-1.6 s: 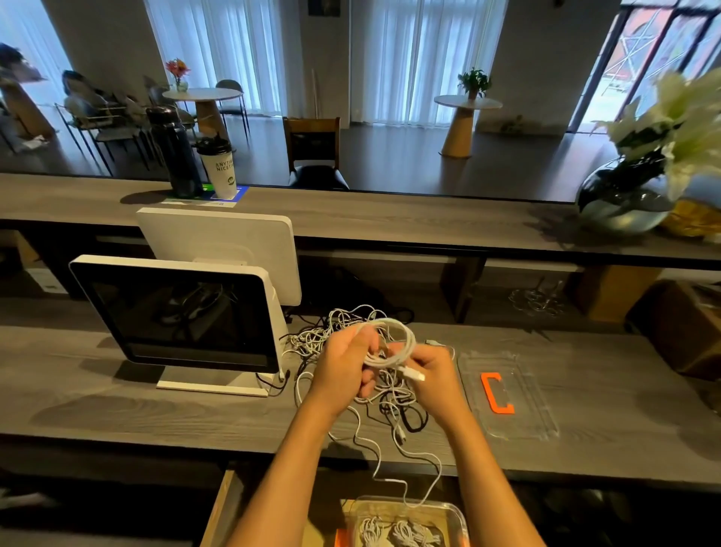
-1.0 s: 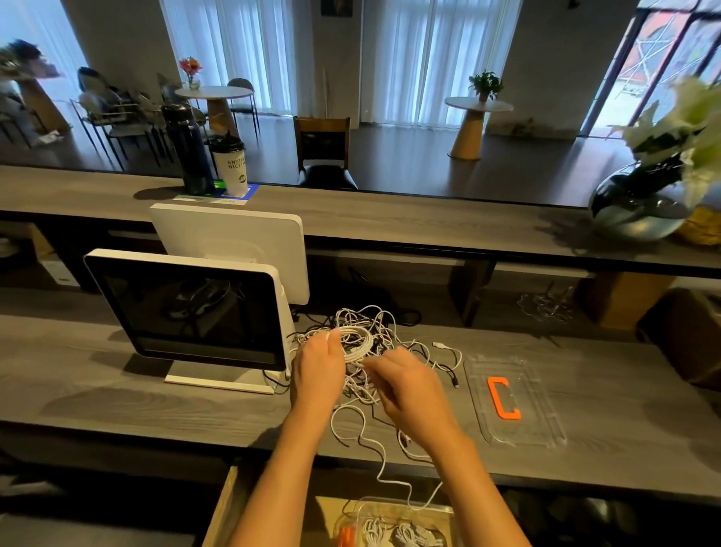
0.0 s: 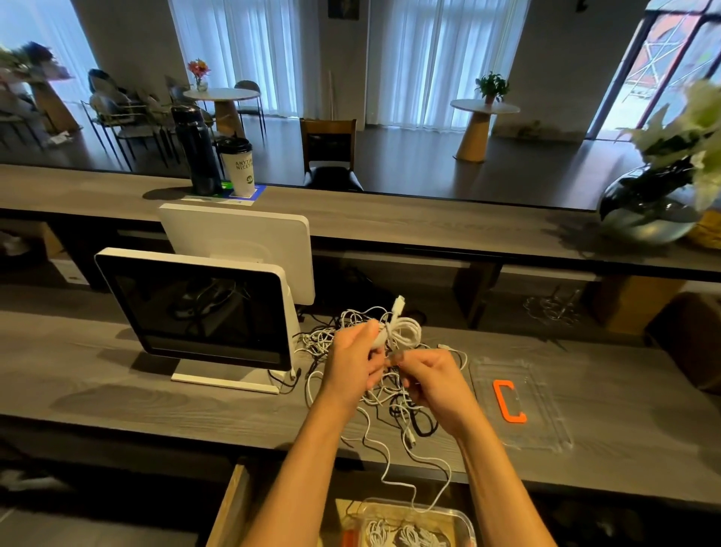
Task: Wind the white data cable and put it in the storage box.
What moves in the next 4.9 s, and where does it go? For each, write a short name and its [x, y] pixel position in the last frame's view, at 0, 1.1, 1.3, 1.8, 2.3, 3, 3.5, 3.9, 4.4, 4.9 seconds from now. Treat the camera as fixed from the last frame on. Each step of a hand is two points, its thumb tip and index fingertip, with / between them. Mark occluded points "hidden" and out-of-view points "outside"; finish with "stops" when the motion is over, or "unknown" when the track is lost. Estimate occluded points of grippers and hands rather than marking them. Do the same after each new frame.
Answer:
white data cable: [398, 333] [407, 372] [405, 372] [390, 363] [393, 358] [395, 338] [400, 343] [397, 343] [400, 347] [407, 353]
left hand: [375, 321]/[383, 349] [407, 353]/[382, 377] [406, 351]/[385, 374] [392, 347]/[400, 367] [390, 358]/[398, 363] [391, 346]/[394, 334] [395, 350]/[401, 331] [393, 350]/[401, 331] [396, 354]/[406, 325] [400, 361]/[402, 346]
right hand: [389, 354]/[383, 374] [406, 361]/[402, 370] [404, 360]/[397, 364] [395, 367]/[389, 355] [398, 362]/[397, 351] [413, 343]/[410, 331] [411, 345]/[414, 330] [406, 346]/[406, 333] [409, 345]/[409, 338] [410, 351]/[407, 340]

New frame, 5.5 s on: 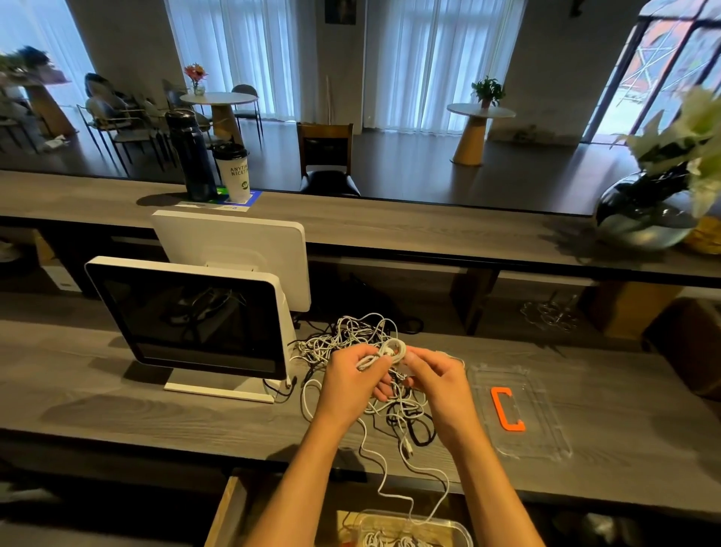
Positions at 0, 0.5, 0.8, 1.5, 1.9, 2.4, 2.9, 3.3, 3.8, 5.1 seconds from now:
white data cable: [388, 353] [393, 381] [401, 433] outside outside stops
white data cable: [406, 498] [406, 498] [406, 498] [406, 498] [406, 498] [404, 483] [406, 440] [405, 389] [389, 428] [436, 311]
left hand: [387, 356]/[391, 363] [388, 366]/[401, 376] [403, 439]/[405, 438] [389, 531]/[394, 533] [365, 491]/[388, 511] [380, 464]/[387, 460] [374, 380]/[389, 380] [346, 329]/[361, 324] [343, 382]/[350, 385] [414, 272]/[424, 292]
right hand: [403, 353]/[391, 348] [406, 378]/[400, 375] [417, 429]/[406, 431] [420, 532]/[399, 533] [430, 509]/[418, 512] [439, 478]/[425, 473] [444, 395]/[425, 398] [453, 381]/[446, 376] [441, 367]/[431, 370] [452, 325]/[410, 358]

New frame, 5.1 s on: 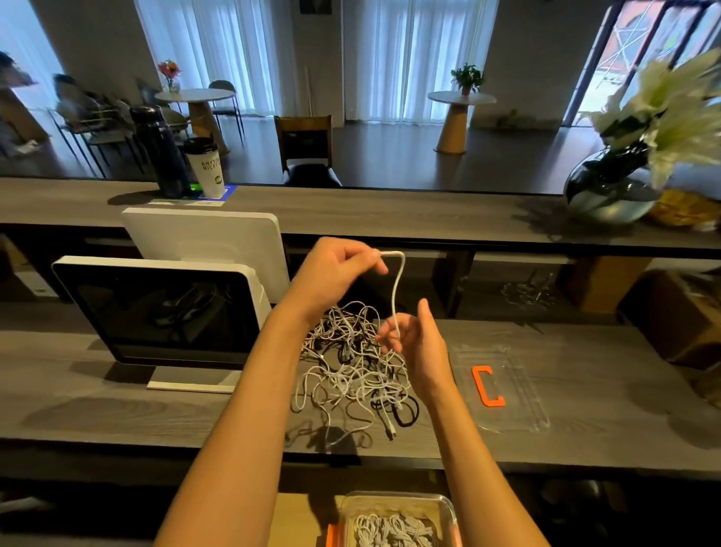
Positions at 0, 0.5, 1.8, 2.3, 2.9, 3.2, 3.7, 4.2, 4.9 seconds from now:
white data cable: [398, 288] [390, 293] [347, 325] [379, 307] [369, 338] [363, 355] [374, 346] [341, 352] [372, 359]
left hand: [375, 251]/[385, 270] [355, 287]/[362, 286] [334, 243]/[348, 249] [358, 295]/[384, 321] [349, 322]/[352, 351] [347, 342]/[351, 362] [347, 337]/[353, 363] [270, 308]/[289, 297] [382, 368]/[363, 397]
right hand: [417, 302]/[379, 337] [436, 308]/[422, 321] [371, 309]/[334, 342] [401, 292]/[387, 302] [383, 333]/[361, 347] [377, 358]/[369, 366] [389, 364]/[386, 374] [381, 377]/[375, 381] [381, 354]/[390, 373]

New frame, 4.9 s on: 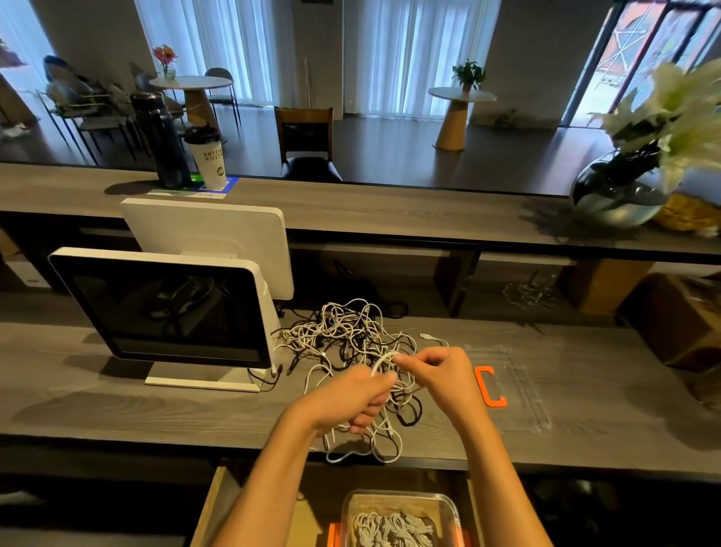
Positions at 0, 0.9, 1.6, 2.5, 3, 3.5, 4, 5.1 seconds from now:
white data cable: [384, 361] [375, 382] [328, 341] [371, 341] [357, 381] [386, 378] [316, 339] [334, 346]
left hand: [395, 370]/[376, 400] [388, 344]/[383, 398] [281, 308]/[306, 311] [357, 322]/[363, 358] [315, 307]/[333, 330] [404, 383]/[385, 413] [295, 308]/[323, 311] [329, 318]/[346, 339]
right hand: [394, 356]/[402, 375] [382, 356]/[380, 358] [398, 363]/[398, 373] [394, 353]/[390, 369] [383, 370]/[379, 377] [389, 353]/[391, 370] [386, 373]/[381, 384] [390, 360]/[384, 370]

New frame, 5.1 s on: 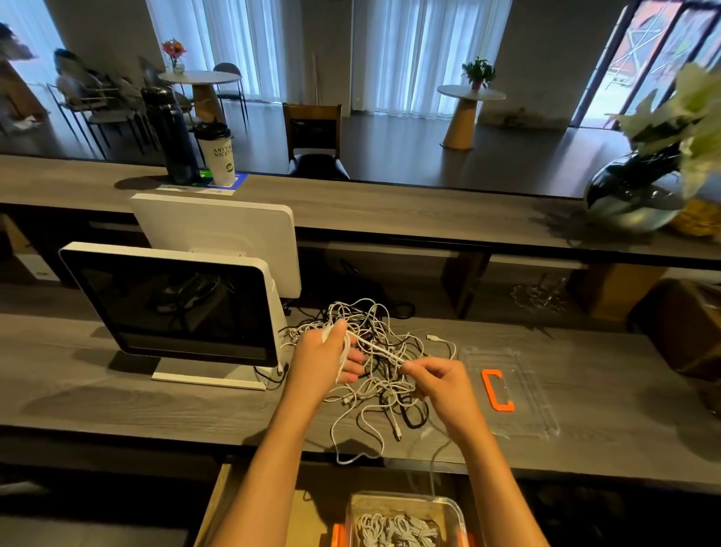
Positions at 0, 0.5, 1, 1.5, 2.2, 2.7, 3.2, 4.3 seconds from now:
white data cable: [345, 347] [331, 375] [391, 395] [341, 361] [357, 367] [363, 382] [376, 362] [384, 371]
left hand: [339, 320]/[356, 341] [304, 308]/[324, 326] [411, 372]/[404, 417] [342, 324]/[361, 350] [356, 320]/[364, 374] [362, 323]/[399, 380] [363, 343]/[362, 368] [378, 342]/[371, 373]
right hand: [400, 363]/[395, 374] [379, 393]/[375, 400] [392, 366]/[389, 364] [397, 371]/[391, 373] [375, 377]/[369, 379] [369, 358]/[362, 364] [413, 343]/[403, 338] [396, 346]/[387, 362]

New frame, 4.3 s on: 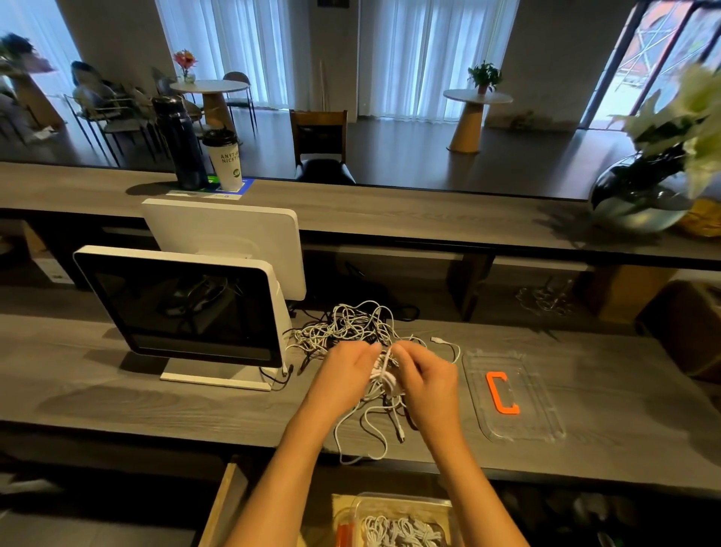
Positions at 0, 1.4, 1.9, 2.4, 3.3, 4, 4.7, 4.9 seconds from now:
white data cable: [384, 370] [393, 370] [376, 373] [386, 375] [387, 361] [393, 365] [421, 434] [430, 487]
left hand: [378, 342]/[371, 373] [385, 347]/[385, 365] [374, 343]/[383, 385] [394, 374]/[401, 375] [390, 363]/[393, 341] [394, 368]/[397, 337] [416, 432]/[418, 418] [419, 461]/[426, 463]
right hand: [396, 345]/[387, 361] [391, 356]/[375, 361] [379, 370]/[372, 358] [396, 375]/[398, 377] [399, 360]/[393, 373] [400, 352]/[402, 357] [425, 431]/[420, 422] [433, 480]/[428, 465]

